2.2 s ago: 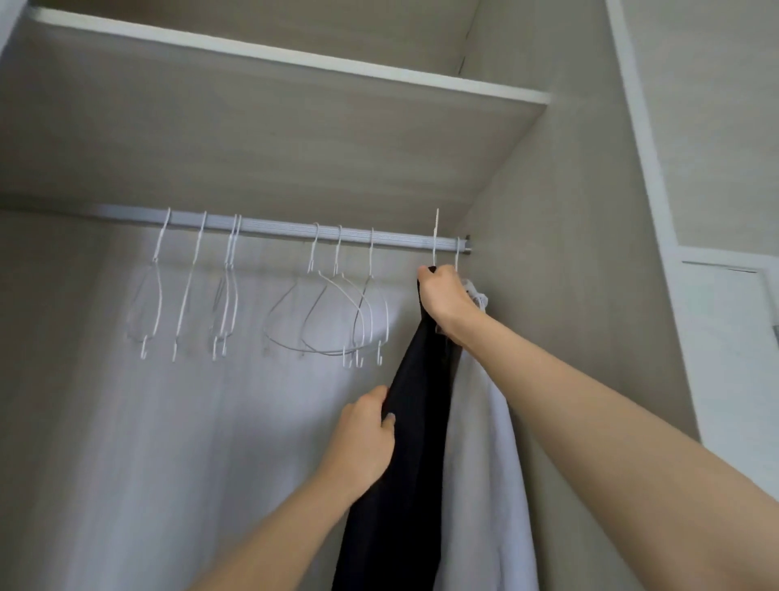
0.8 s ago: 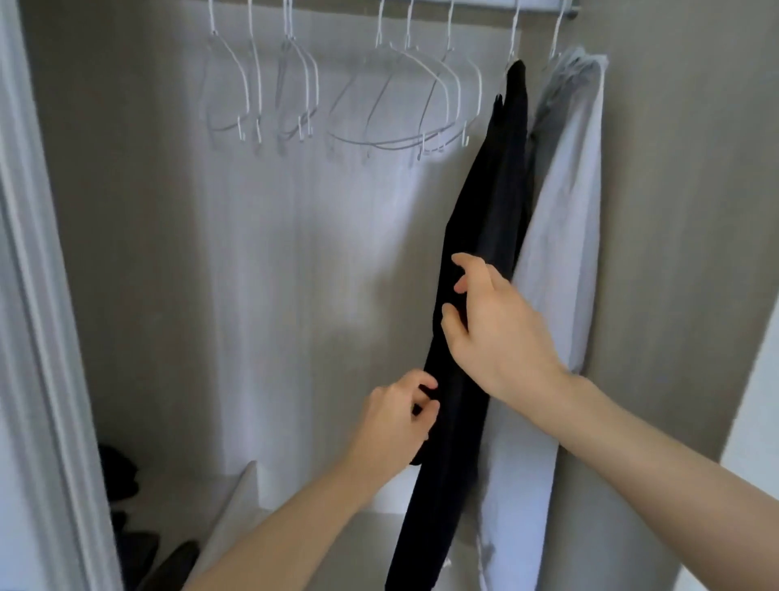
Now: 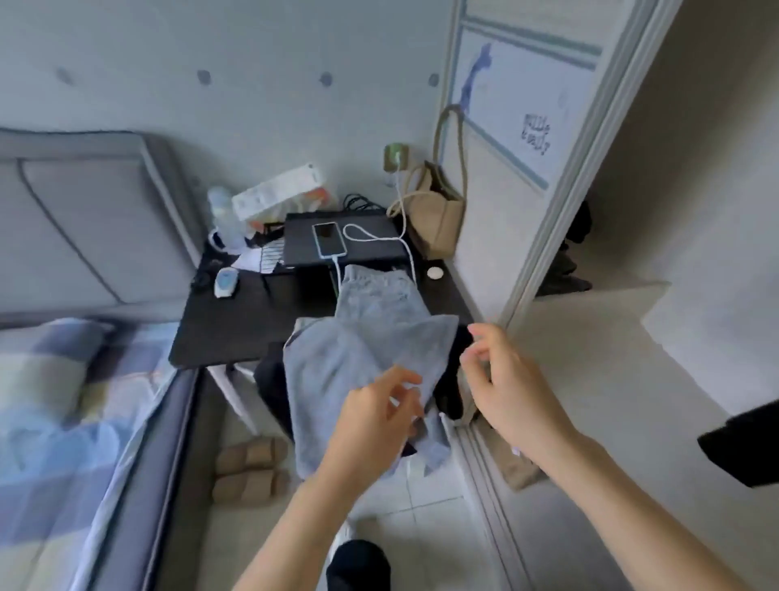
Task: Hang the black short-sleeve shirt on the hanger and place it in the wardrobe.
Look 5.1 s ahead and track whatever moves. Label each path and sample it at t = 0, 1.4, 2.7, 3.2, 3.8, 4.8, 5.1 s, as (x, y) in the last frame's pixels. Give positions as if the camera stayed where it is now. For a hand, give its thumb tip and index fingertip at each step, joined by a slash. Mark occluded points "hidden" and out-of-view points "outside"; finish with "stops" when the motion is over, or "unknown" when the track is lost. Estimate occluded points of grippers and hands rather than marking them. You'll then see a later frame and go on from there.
left hand: (412, 389)/(423, 387) outside unknown
right hand: (466, 350)/(468, 321) outside unknown

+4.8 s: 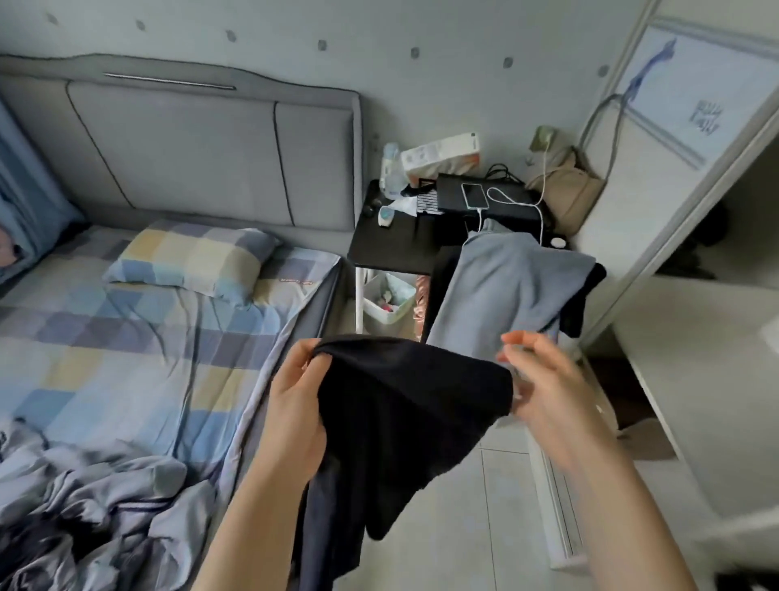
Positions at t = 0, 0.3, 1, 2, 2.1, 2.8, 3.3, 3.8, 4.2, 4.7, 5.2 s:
black short-sleeve shirt: (389, 420) (475, 383) (679, 376) (714, 361) (725, 352) (744, 288) outside outside outside outside outside
left hand: (336, 357)/(348, 359) (467, 321)/(477, 327) (610, 315)/(615, 322) (712, 295)/(714, 293) (736, 264)/(734, 265) outside/(774, 250) outside outside outside outside outside
right hand: (501, 351)/(497, 346) (535, 372)/(510, 400) (694, 304)/(722, 317) outside outside outside outside outside outside unknown

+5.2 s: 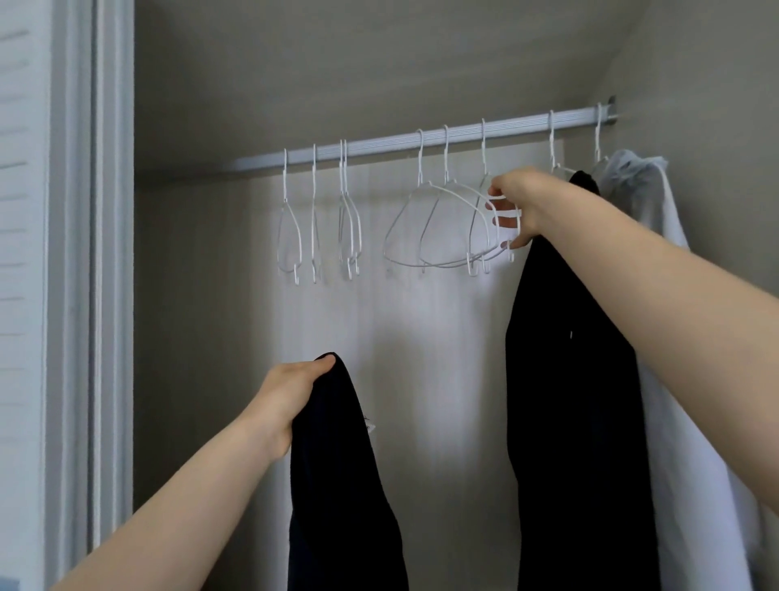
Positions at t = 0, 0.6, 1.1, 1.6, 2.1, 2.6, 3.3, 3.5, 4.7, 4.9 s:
black short-sleeve shirt: (341, 494) (327, 556) outside outside outside outside outside outside outside outside
white wire hanger: (491, 213) (542, 319) (414, 535) outside (358, 570) (334, 502) (388, 522) (421, 499) (384, 488) (415, 464)
left hand: (339, 360)/(343, 379) (342, 403)/(337, 427) (296, 503)/(279, 538) (305, 534)/(269, 565) (330, 486)/(311, 524) (318, 466)/(300, 500) (381, 526)/(369, 534) (324, 533)/(300, 555) (304, 505)/(295, 568) (308, 494)/(305, 523)
right hand: (497, 191)/(488, 194) (541, 299)/(530, 318) (495, 550)/(488, 584) outside outside outside (485, 555)/(484, 569) (533, 553)/(527, 563) (514, 525)/(523, 558) (544, 513)/(547, 547)

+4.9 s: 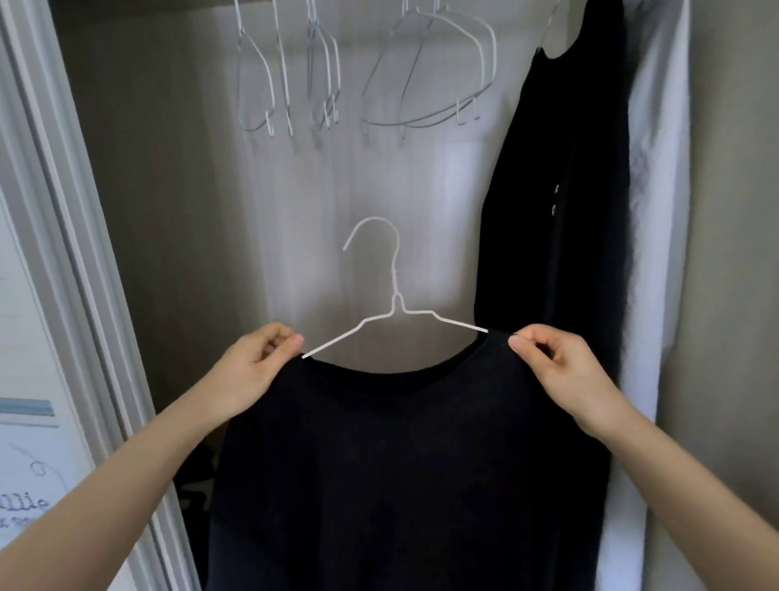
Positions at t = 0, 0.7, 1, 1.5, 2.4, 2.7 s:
black short-sleeve shirt: (383, 475) (413, 427) (476, 416) (541, 334) (512, 226) (514, 234)
white wire hanger: (398, 311) (397, 257) (454, 253) (551, 59) outside outside
left hand: (304, 332)/(304, 355) (330, 286)/(304, 308) (393, 290)/(400, 280) (607, 285)/(555, 187) (472, 226)/(474, 211) (471, 257)/(472, 241)
right hand: (509, 337)/(509, 359) (552, 330)/(581, 369) (606, 289)/(574, 310) (578, 77)/(566, 112) outside (538, 51)/(534, 18)

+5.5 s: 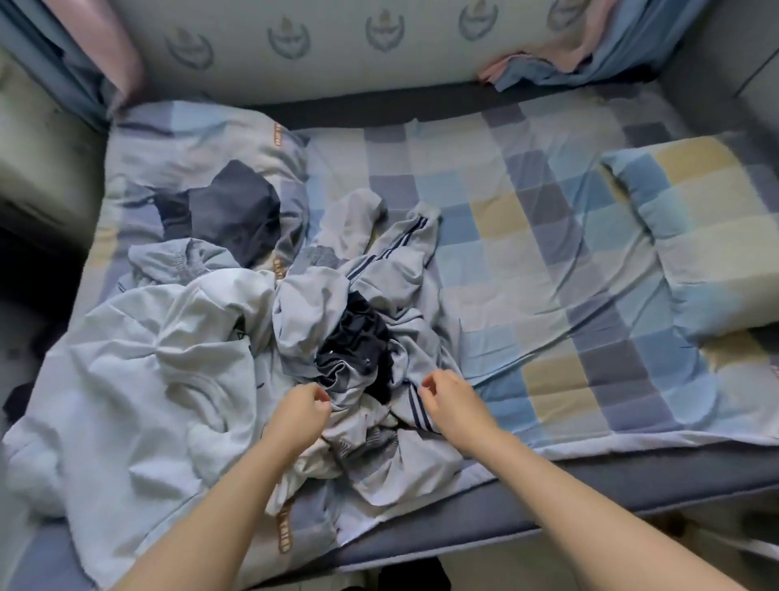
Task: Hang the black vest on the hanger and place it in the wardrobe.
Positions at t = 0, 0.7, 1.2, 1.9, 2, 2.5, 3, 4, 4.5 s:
black vest top: (359, 341) (355, 336) (356, 324) (511, 558) outside hidden hidden hidden hidden
left hand: (322, 403)/(327, 401) (326, 379)/(326, 351) (264, 269)/(288, 253) unknown
right hand: (421, 386)/(425, 390) (349, 375)/(348, 372) (391, 300)/(387, 291) outside outside unknown

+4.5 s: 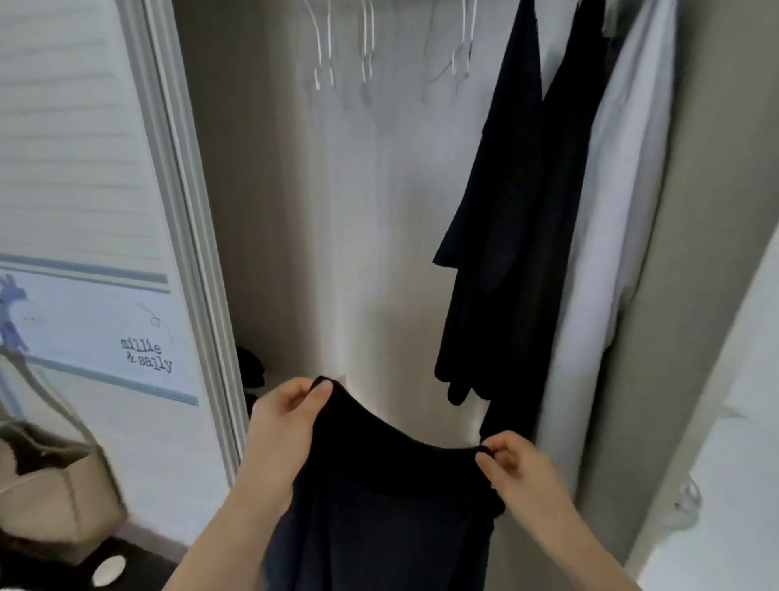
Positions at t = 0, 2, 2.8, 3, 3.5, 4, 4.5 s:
black vest top: (389, 512) (335, 305) (300, 473) (293, 479) (341, 451) (379, 427) (347, 456)
white wire hanger: (467, 30) outside (370, 347) (395, 332) (388, 362) (397, 300) (341, 318)
left hand: (328, 382)/(341, 393) (331, 217)/(325, 238) (303, 336)/(299, 359) (281, 343)/(277, 370) (352, 305)/(328, 340) (370, 253)/(349, 269) (319, 298)/(307, 311)
right hand: (477, 458)/(481, 462) outside (440, 346)/(421, 364) (485, 338)/(467, 356) (457, 376)/(442, 397) (459, 355)/(413, 368) (470, 408)/(468, 415)

